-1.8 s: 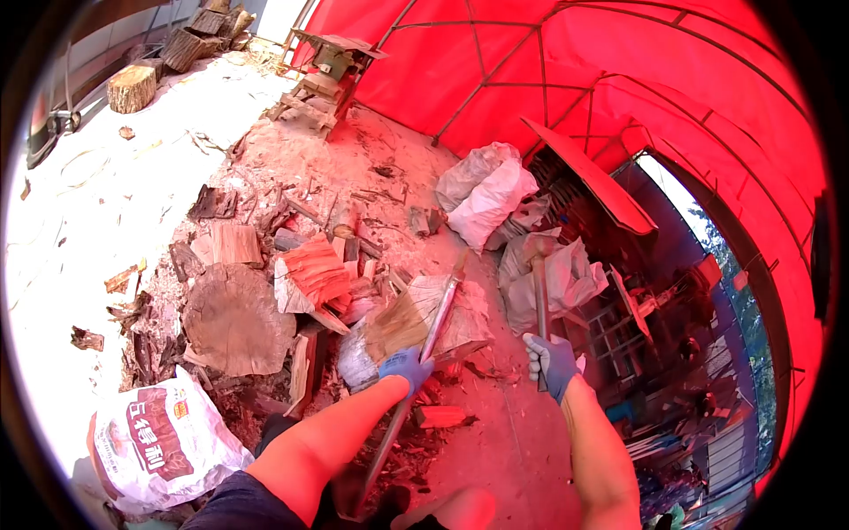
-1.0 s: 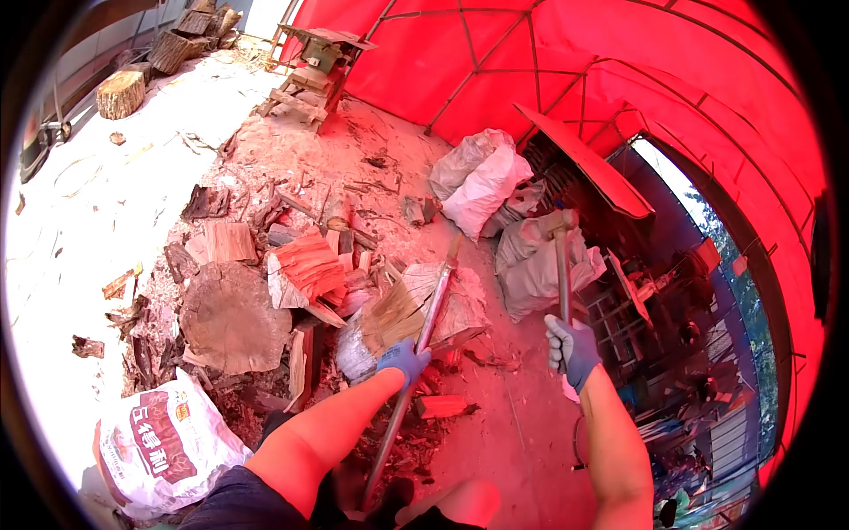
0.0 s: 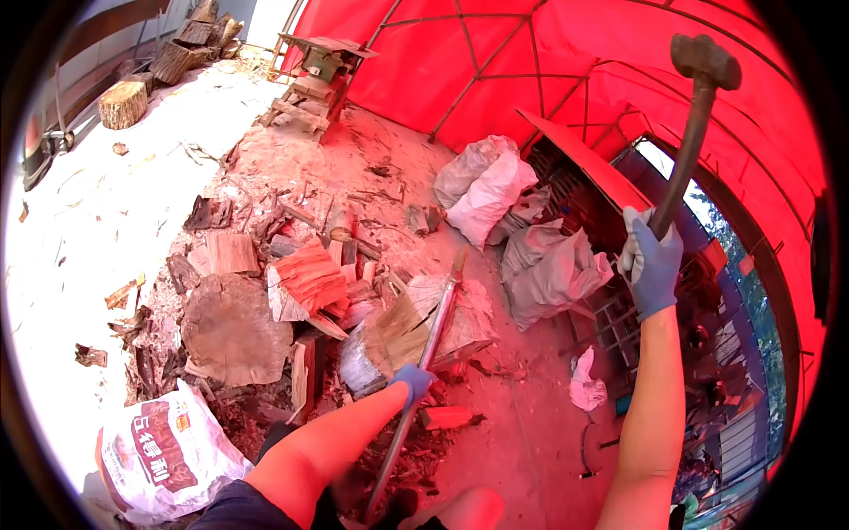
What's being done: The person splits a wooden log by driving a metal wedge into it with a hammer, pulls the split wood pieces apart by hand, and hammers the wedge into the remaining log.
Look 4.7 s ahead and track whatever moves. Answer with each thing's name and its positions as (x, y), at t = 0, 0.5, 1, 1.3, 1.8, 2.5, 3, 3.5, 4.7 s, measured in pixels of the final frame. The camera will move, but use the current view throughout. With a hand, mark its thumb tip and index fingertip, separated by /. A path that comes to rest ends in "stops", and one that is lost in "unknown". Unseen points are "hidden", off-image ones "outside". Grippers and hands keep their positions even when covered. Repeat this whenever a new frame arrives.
short sledgehammer: (690, 146) (523, 292) (479, 290) (528, 273) (482, 296) (629, 196) (482, 272) (457, 306) (499, 334)
right hand: (629, 217)/(634, 233) (509, 347)/(524, 355) (477, 328)/(482, 336) (515, 320)/(520, 330) (472, 336)/(476, 346) (557, 260)/(558, 264) (481, 337)/(487, 345) (447, 335)/(450, 345) (488, 391)/(481, 401)

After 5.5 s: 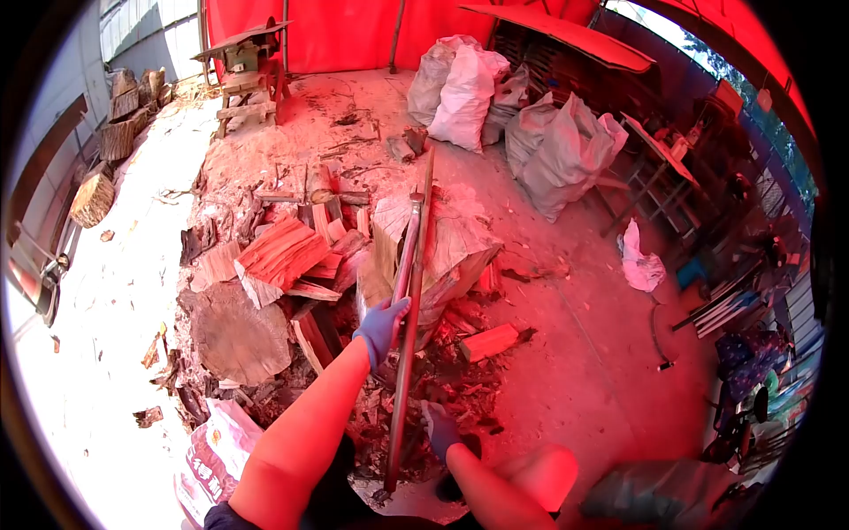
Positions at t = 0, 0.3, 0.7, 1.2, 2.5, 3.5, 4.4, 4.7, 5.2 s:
short sledgehammer: (431, 404) hidden hidden hidden hidden hidden (429, 423) stops
metal-handled hatchet: (407, 254) (411, 247) (414, 244) (418, 245) (414, 249) (422, 243) (426, 254) stops
long-handled flat steel blade: (410, 331) (411, 311) (426, 314) (434, 303) (453, 320) (445, 296) (481, 385) (487, 379) (482, 376)
left hand: (408, 299)/(408, 299) (414, 300)/(395, 285) (420, 304)/(402, 290) (432, 288)/(426, 293) (423, 285)/(430, 300) (434, 288)/(426, 300) (438, 303)/(430, 299) stops
right hand: (425, 406)/(422, 409) (386, 400)/(389, 400) (406, 402)/(408, 403) (421, 400)/(422, 398) (447, 419)/(459, 395) (430, 410)/(432, 410) (445, 424)/(450, 426) (445, 422)/(457, 409) (407, 437)/(413, 434)

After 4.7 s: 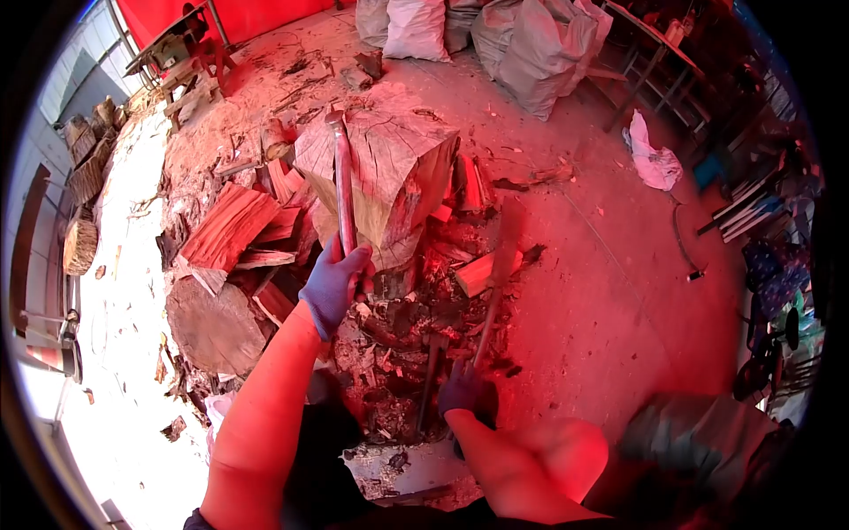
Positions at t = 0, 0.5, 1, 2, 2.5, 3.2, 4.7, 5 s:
short sledgehammer: (430, 378) (432, 370) (442, 294) outside outside outside outside (287, 108)
metal-handled hatchet: (344, 185) (338, 186) (336, 185) (330, 185) (321, 183) (318, 174) (321, 181) (312, 180)
left hand: (368, 248)/(363, 238) (365, 247)/(369, 239) (376, 250)/(371, 255) (374, 236)/(372, 245) (359, 218)/(369, 224) (350, 209)/(356, 212) (355, 216)/(367, 221) (344, 215)/(357, 219)
right hand: (444, 378)/(455, 361) (412, 395)/(420, 390) (437, 356)/(438, 346) (298, 26)/(314, 67) outside/(316, 42) outside/(334, 30) (333, 12)/(340, 57) (343, 103)/(363, 163)

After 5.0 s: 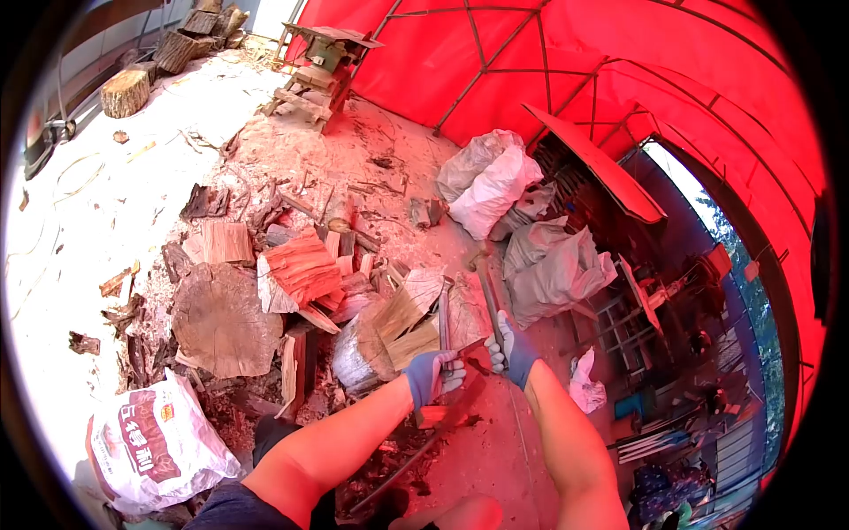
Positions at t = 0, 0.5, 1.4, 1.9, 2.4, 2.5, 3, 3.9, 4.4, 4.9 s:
short sledgehammer: (488, 294) (528, 267) (453, 308) (485, 402) (425, 446) (415, 453) (369, 480) stops
metal-handled hatchet: (444, 321) (443, 323) (446, 325) (450, 323) (451, 325) (451, 323) (449, 320) (458, 338) (462, 337) (459, 353)
large cracked log block: (427, 315) (427, 315) (427, 315) (427, 315) (427, 315) (427, 315) (427, 315) (432, 331) (430, 329) (426, 334)
left hand: (453, 353)/(458, 359) (458, 349)/(460, 361) (452, 341)/(458, 350) (451, 350)/(455, 358) (449, 354)/(452, 361) (450, 354)/(452, 361) (422, 327)/(416, 327) (423, 298)/(413, 287) (416, 327)/(401, 301) (396, 361)/(385, 343)
right hand: (505, 309)/(492, 341) (511, 314)/(502, 335) (473, 335)/(474, 366) (460, 437)/(452, 450) (359, 488)/(359, 495) (368, 477)/(364, 483) (435, 345)/(435, 345) (455, 373)/(465, 373) (458, 360)/(475, 357) (460, 352)/(486, 340)

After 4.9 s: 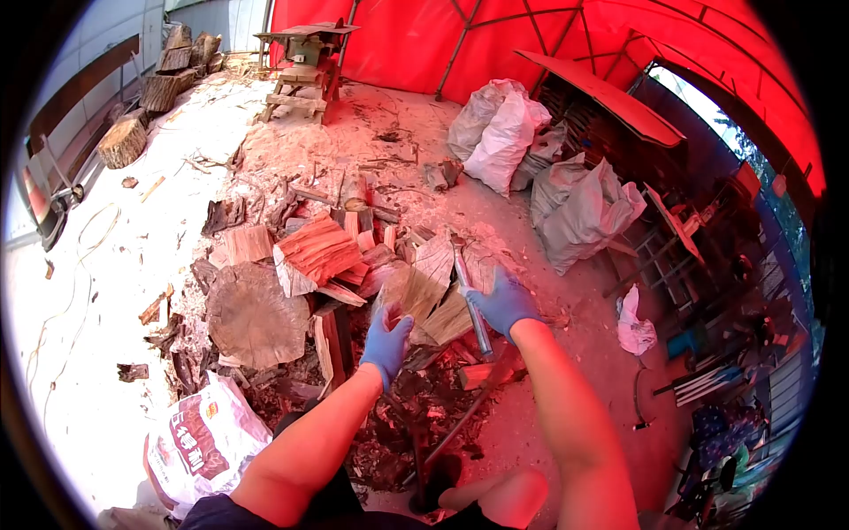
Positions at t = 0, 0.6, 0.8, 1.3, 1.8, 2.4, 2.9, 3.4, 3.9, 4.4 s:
metal-handled hatchet: (470, 299) (466, 300) (462, 305) (469, 300) (469, 294) (475, 279) (578, 321) (514, 455) (502, 459) (495, 460)
left hand: (408, 317)/(398, 302) (416, 320)/(413, 309) (431, 333)/(426, 321) (437, 334)/(432, 321) (444, 344)/(437, 329) (453, 349)/(446, 333) (436, 343)/(431, 330) (429, 349)/(427, 339) (435, 327)/(427, 314) (466, 245)/(448, 232)
right hand: (469, 297)/(498, 282) (454, 341)/(466, 349) (444, 340)/(452, 346) (453, 338)/(456, 351) (460, 334)/(465, 346) (466, 319)/(472, 333) (549, 361)/(549, 370) (509, 474)/(511, 480) (506, 444)/(513, 448) (482, 251)/(498, 247)

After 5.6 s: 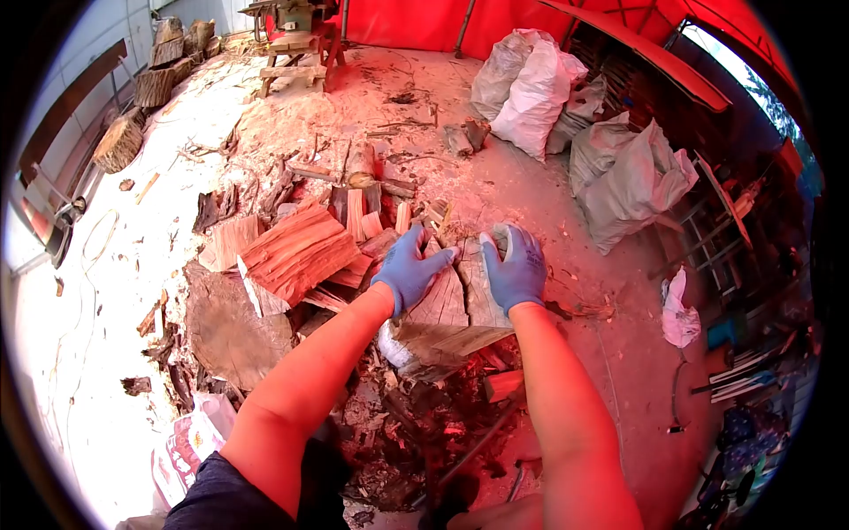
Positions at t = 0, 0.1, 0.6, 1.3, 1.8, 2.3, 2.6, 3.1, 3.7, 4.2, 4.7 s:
large cracked log block: (459, 294) (459, 295) (454, 290) (433, 281) (454, 281) (465, 277) (464, 269) (475, 279) (474, 278) (474, 276) (474, 296)
left hand: (457, 255)/(437, 251) (456, 259)/(436, 255) (438, 262)/(416, 260) (434, 262)/(413, 257) (431, 301)/(397, 266) (413, 251)/(404, 251) (439, 200)/(427, 200) (444, 346)/(427, 284) (436, 326)/(423, 268) (433, 316)/(414, 263) (392, 479)/(396, 444)
right hand: (488, 239)/(505, 229) (488, 239)/(503, 228) (453, 231)/(475, 223) (424, 228)/(437, 204) (448, 205)/(456, 195) (505, 231)/(526, 233) (507, 314)/(541, 304) (505, 351)/(522, 333) (497, 358)/(512, 339) (472, 413)/(494, 409) (455, 500)/(468, 501)

